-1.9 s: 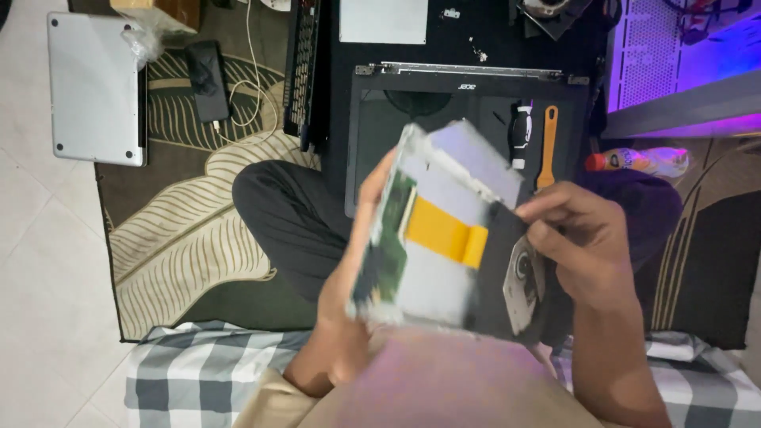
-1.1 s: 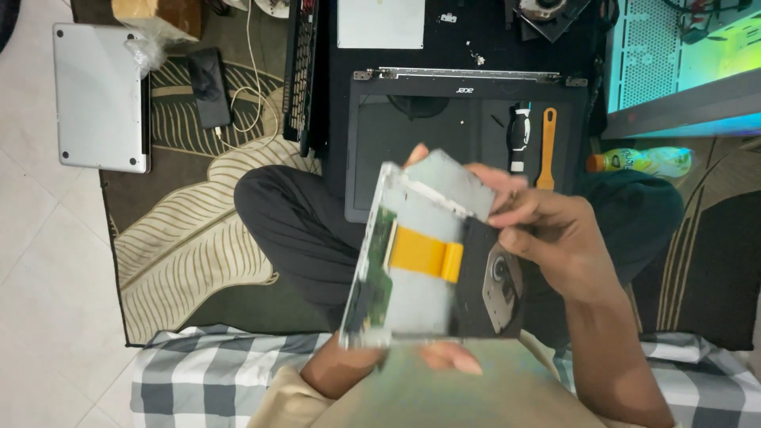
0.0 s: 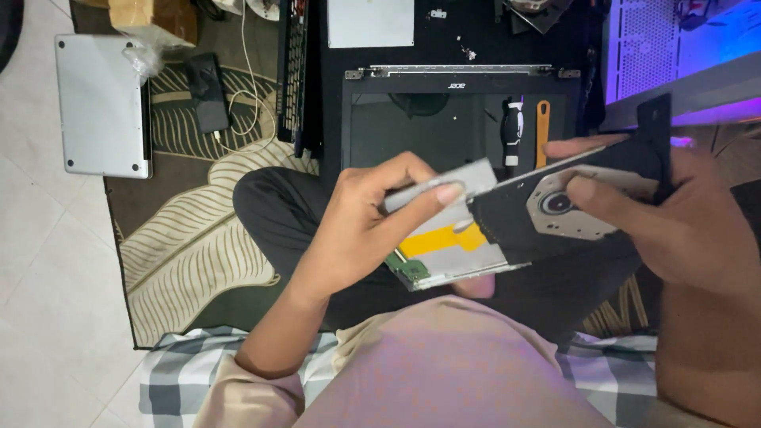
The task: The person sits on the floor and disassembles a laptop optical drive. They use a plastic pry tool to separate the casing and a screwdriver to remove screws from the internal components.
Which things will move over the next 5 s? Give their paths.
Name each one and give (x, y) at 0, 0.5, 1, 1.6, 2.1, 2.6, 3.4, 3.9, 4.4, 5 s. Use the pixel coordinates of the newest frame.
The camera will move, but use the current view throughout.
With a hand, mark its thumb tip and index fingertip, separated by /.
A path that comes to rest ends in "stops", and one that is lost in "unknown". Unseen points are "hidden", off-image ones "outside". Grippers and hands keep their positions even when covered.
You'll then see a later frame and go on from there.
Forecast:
slim laptop optical drive: (517, 216) (525, 228) (529, 236) (527, 236) (532, 245) (555, 247) (557, 253) (551, 237) (541, 240) (537, 243)
left hand: (451, 196)/(443, 208) (465, 222)/(466, 237) (471, 220)/(455, 245) (471, 209)/(446, 240) (470, 208)/(513, 180) (492, 236)/(527, 198) (476, 232)/(509, 201) (482, 226)/(516, 190) (488, 239)/(514, 191) (488, 218)/(483, 196)
right hand: (570, 182)/(554, 159) (582, 208)/(564, 174) (582, 215)/(565, 187) (584, 209)/(568, 188) (600, 196)/(576, 176) (629, 206)/(604, 183) (652, 237)/(633, 219) (615, 211)/(587, 191) (603, 212)/(576, 190) (602, 218)/(571, 197)

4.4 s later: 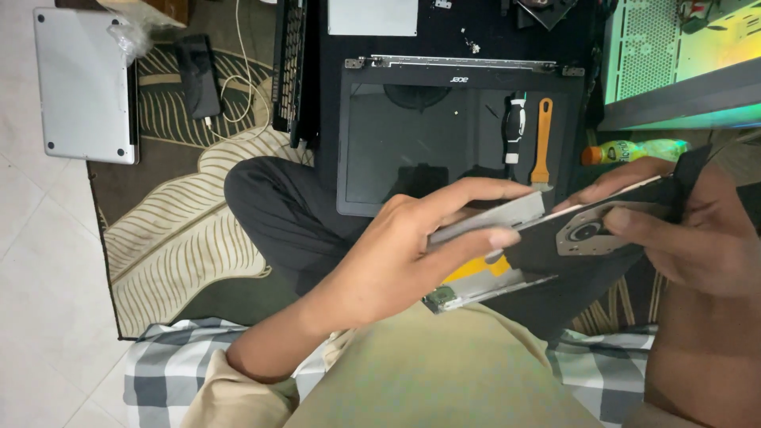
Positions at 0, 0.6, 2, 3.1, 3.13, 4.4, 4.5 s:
slim laptop optical drive: (549, 240) (545, 243) (540, 232) (537, 245) (537, 244) (499, 205) (500, 205)
left hand: (501, 239)/(527, 190) (499, 217)/(493, 194) (500, 233)/(496, 186) (487, 210)/(488, 194) (487, 211)/(487, 195) (452, 177)/(453, 184) (455, 177)/(455, 184)
right hand: (611, 213)/(584, 189) (610, 220)/(578, 197) (591, 204)/(571, 184) (584, 212)/(567, 186) (583, 211)/(567, 186) (553, 201)/(547, 193) (552, 199)/(548, 189)

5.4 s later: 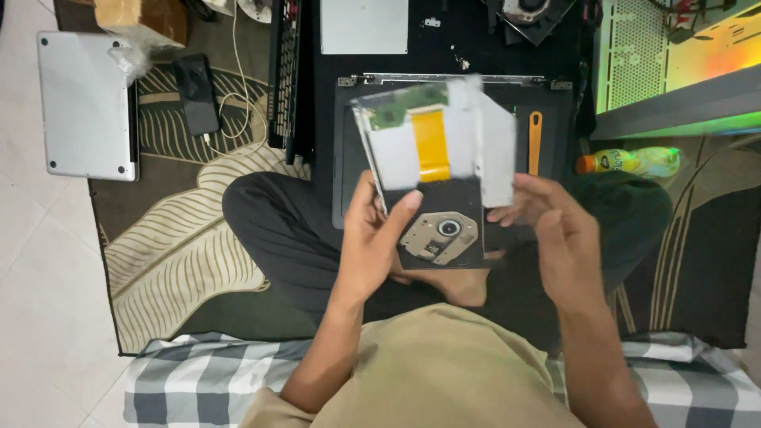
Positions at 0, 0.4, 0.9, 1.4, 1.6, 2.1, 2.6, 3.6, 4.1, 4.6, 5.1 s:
slim laptop optical drive: (438, 176) (457, 199) (468, 232) (524, 305) (534, 314) (507, 331) (503, 329) (434, 206) (459, 194) (452, 194) (396, 173)
left hand: (414, 195)/(405, 172) (420, 219)/(417, 211) (417, 247)/(408, 241) (431, 292)/(435, 274) (448, 308)/(447, 283) (459, 307)/(465, 287) (460, 303)/(460, 286) (464, 228)/(443, 208) (471, 223)/(456, 207) (471, 210)/(459, 202) (415, 174)/(407, 164)
right hand: (564, 213)/(515, 179) (520, 225)/(511, 212) (526, 256)/(525, 243) (565, 306)/(512, 271) (585, 317)/(522, 281) (575, 291)/(512, 268) (544, 325)/(496, 279) (476, 233)/(476, 209) (483, 194)/(480, 206) (471, 204)/(481, 199) (456, 232)/(466, 196)

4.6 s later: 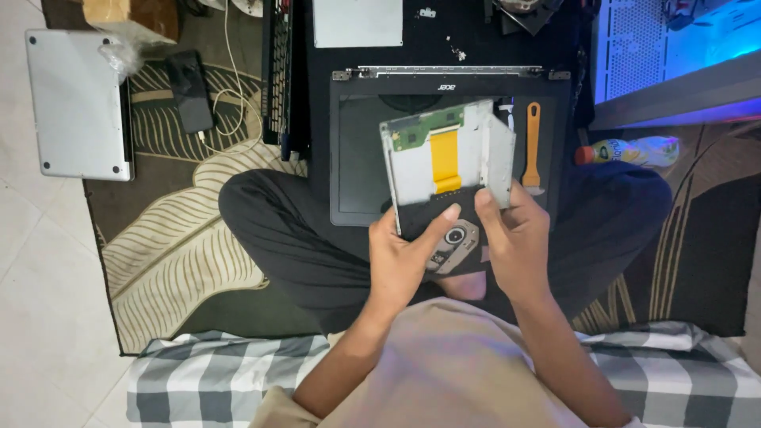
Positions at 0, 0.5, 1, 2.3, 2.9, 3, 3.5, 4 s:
slim laptop optical drive: (447, 190) (390, 170) (384, 185) (457, 242) (463, 243) (466, 244) (471, 247) (479, 255)
left hand: (467, 207)/(454, 199) (409, 171)/(401, 161) (249, 189)/(308, 84) (408, 210)/(417, 213) (419, 214)/(424, 227) (419, 217)/(425, 230) (441, 234)/(419, 252) (450, 243)/(450, 250)
right hand: (467, 200)/(477, 195) (453, 228)/(462, 192) (460, 234)/(454, 204) (519, 238)/(532, 229) (529, 235)/(541, 235) (532, 235)/(542, 233) (529, 226)/(540, 212) (539, 231)/(547, 220)

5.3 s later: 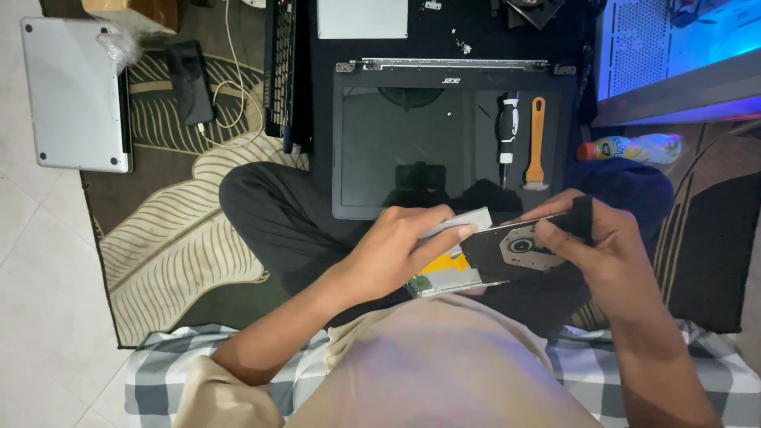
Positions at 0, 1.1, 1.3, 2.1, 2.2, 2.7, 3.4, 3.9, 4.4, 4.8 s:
slim laptop optical drive: (493, 250) (490, 253) (491, 254) (487, 251) (486, 251) (491, 253) (476, 242) (474, 245) (464, 235) (468, 210)
left hand: (466, 236)/(455, 241) (464, 240)/(470, 236) (463, 232)/(467, 239) (465, 229)/(473, 226) (469, 228)/(474, 228) (473, 252)/(474, 241) (457, 216)/(464, 230) (450, 223)/(468, 218) (440, 214)/(448, 223) (436, 223)/(429, 185)
right hand: (536, 223)/(525, 222) (538, 219)/(527, 215) (538, 225)/(526, 221) (527, 217)/(516, 212) (531, 216)/(518, 212) (530, 222)/(523, 218) (522, 207)/(515, 206) (519, 214)/(508, 209) (530, 212)/(512, 196) (519, 205)/(528, 180)

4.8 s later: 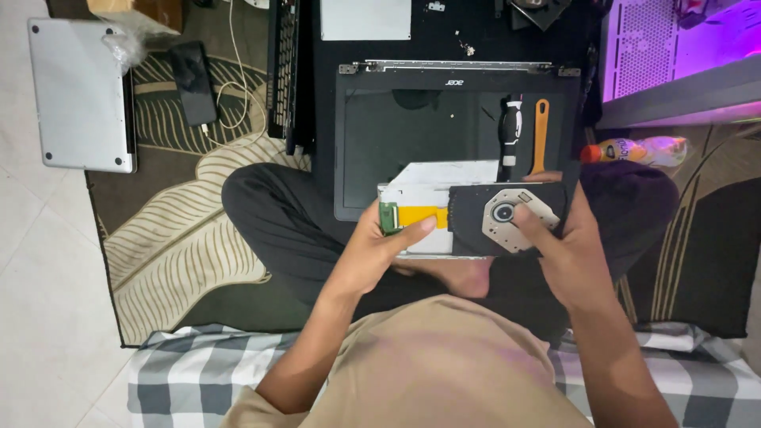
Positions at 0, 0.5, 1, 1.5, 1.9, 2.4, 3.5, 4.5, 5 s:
slim laptop optical drive: (470, 214) (465, 210) (464, 212) (471, 165) (446, 141) (478, 227) (449, 173) (457, 201) (442, 183)
left hand: (437, 227)/(430, 188) (407, 197)/(419, 181) (383, 182)/(420, 177) (415, 188)/(359, 146) (450, 217)/(438, 143) (432, 217)/(386, 249) (402, 202)/(400, 159) (376, 169)/(414, 150) (403, 183)/(400, 149)
right hand: (521, 209)/(530, 183) (568, 208)/(532, 158) (581, 171)/(558, 119) (528, 212)/(530, 188) (437, 265)/(436, 210) (508, 200)/(495, 173) (502, 176)/(518, 188) (507, 183)/(504, 187) (519, 202)/(519, 169)

